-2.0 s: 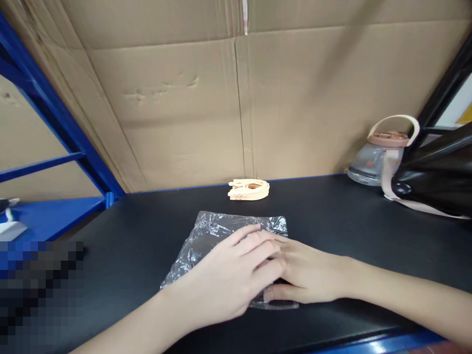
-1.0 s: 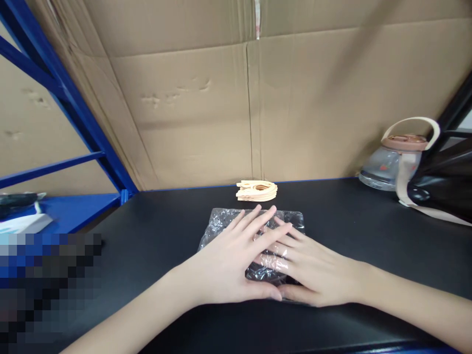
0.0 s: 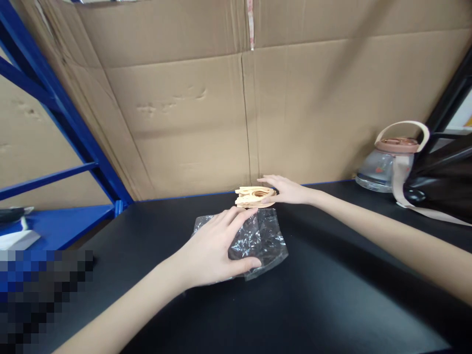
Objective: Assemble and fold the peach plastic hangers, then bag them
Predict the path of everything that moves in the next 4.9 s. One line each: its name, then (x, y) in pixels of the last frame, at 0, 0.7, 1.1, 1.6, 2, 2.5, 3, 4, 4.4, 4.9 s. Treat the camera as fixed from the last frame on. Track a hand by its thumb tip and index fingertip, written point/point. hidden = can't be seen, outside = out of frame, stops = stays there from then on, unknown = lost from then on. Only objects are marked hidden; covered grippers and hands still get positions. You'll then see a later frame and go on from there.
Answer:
clear plastic bag: (247, 244) (239, 251) (220, 245) (211, 248) (210, 252) (220, 257) (215, 280) (243, 294) (267, 303) (262, 310)
peach folding hanger: (256, 192) (283, 199) (288, 229) (272, 233) (272, 241) (261, 246) (252, 262) (255, 264) (254, 274) (235, 287)
left hand: (257, 261)/(259, 212) (244, 249)/(269, 238) (246, 249)/(259, 257) (267, 255)/(245, 256) (246, 249)/(243, 260) (279, 260)/(270, 272) (210, 212)/(209, 227) (235, 240)/(235, 250) (256, 244)/(253, 251) (264, 249)/(260, 249)
right hand: (262, 202)/(257, 182) (291, 209)/(283, 190) (296, 241)/(292, 221) (273, 250)/(283, 233) (286, 254)/(288, 244) (271, 264)/(287, 257) (275, 278)/(256, 261) (278, 271)/(283, 279) (277, 282)/(279, 284) (274, 294)/(250, 289)

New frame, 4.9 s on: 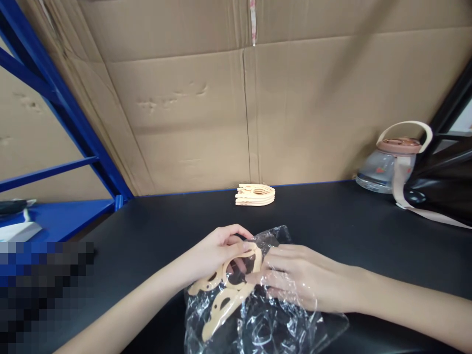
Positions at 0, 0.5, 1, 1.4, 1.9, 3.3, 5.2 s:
clear plastic bag: (254, 305) (253, 305) (254, 310) (249, 314) (232, 258) (228, 265) (238, 264)
peach folding hanger: (229, 281) (223, 287) (234, 288) (231, 282) (219, 239) hidden (223, 238)
peach folding hanger: (255, 190) (255, 190) (255, 190) (255, 190) (255, 190) (301, 237) (224, 276)
left hand: (259, 246)/(256, 245) (254, 247)/(253, 243) (260, 253)/(260, 252) (267, 254)/(270, 250) (242, 226)/(246, 216) (254, 238)/(255, 244) (195, 298)/(201, 253)
right hand: (267, 290)/(244, 284) (270, 271)/(253, 264) (265, 288)/(271, 281) (263, 291)/(255, 280) (277, 243)/(271, 242) (329, 241)/(330, 245) (270, 268)/(276, 256)

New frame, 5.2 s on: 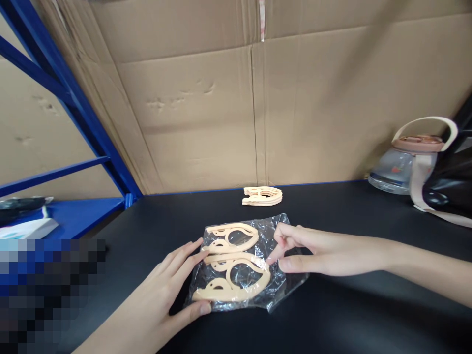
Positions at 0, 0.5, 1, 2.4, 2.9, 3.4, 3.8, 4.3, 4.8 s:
clear plastic bag: (247, 265) (250, 270) (250, 271) (242, 267) (252, 276) (253, 274) (251, 270) (254, 275) (254, 275)
peach folding hanger: (263, 192) (263, 192) (263, 192) (263, 192) (262, 193) (262, 195) (263, 192) (299, 193) (286, 216)
right hand: (283, 272)/(287, 259) (306, 291)/(282, 272) (324, 294)/(291, 268) (312, 309)/(307, 301) (269, 200)/(265, 185) (265, 204)/(260, 191) (268, 203)/(266, 189) (310, 179)/(296, 197) (299, 205)/(294, 220)

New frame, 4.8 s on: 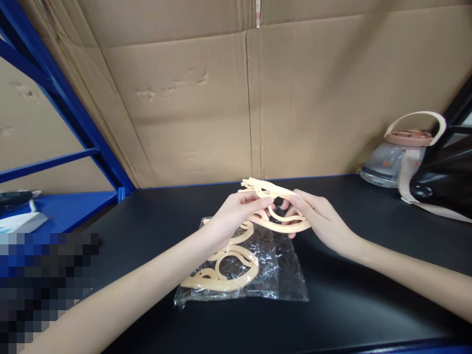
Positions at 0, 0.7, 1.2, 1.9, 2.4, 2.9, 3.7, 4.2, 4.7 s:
peach folding hanger: (277, 206) (281, 201) (273, 204) (276, 203) (282, 212) (290, 193) (304, 227) (284, 221) (269, 226)
left hand: (276, 199)/(275, 208) (276, 222)/(278, 211) (273, 210)/(269, 209) (273, 211)/(268, 211) (279, 220)/(280, 208) (259, 233)/(273, 236) (261, 231)/(261, 238) (268, 225)/(263, 235) (261, 220)/(263, 230)
right hand: (289, 196)/(284, 211) (294, 191)/(293, 208) (283, 204)/(277, 210) (295, 195)/(269, 219) (305, 212)/(275, 235) (306, 189)/(277, 208) (316, 242)/(294, 226) (280, 239)/(281, 219) (263, 240)/(276, 230)

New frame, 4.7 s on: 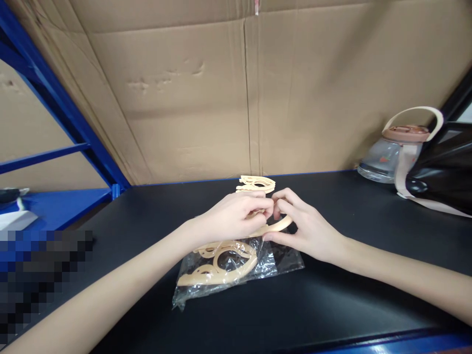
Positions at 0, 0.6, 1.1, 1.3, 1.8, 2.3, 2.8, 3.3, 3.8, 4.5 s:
clear plastic bag: (237, 258) (241, 253) (240, 253) (241, 253) (238, 251) (241, 257) (245, 259) (250, 261) (248, 263) (253, 261)
peach folding hanger: (270, 221) (248, 227) (238, 229) (236, 227) (226, 227) (226, 228) (229, 231) stops
left hand: (261, 216)/(263, 226) (237, 209)/(248, 197) (200, 217)/(201, 221) (206, 216)/(206, 222) (213, 210)/(219, 209) (216, 212)/(220, 216) (216, 215)/(221, 222) (218, 216)/(222, 224) (226, 221)/(229, 222) (219, 208)/(223, 208)
right hand: (263, 235)/(276, 226) (271, 221)/(269, 200) (271, 229)/(269, 230) (262, 228)/(262, 229) (267, 241)/(254, 237) (266, 245)/(250, 233) (259, 235)/(245, 224) (257, 237)/(249, 227) (254, 239)/(247, 223) (287, 195)/(288, 200)

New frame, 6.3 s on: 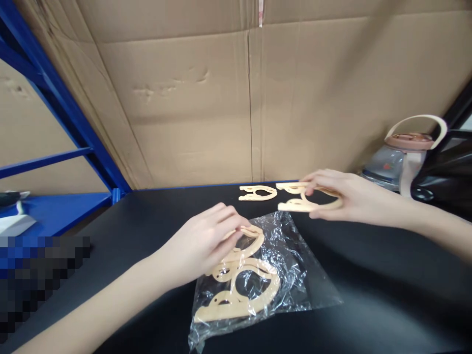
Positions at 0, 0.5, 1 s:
clear plastic bag: (258, 275) (259, 289) (260, 289)
peach folding hanger: (310, 197) (330, 241) (320, 254)
left hand: (243, 233)/(252, 231) (279, 244)/(284, 253) (293, 248)/(285, 257)
right hand: (309, 212)/(306, 196) (337, 258)/(329, 240) (332, 282)/(325, 260)

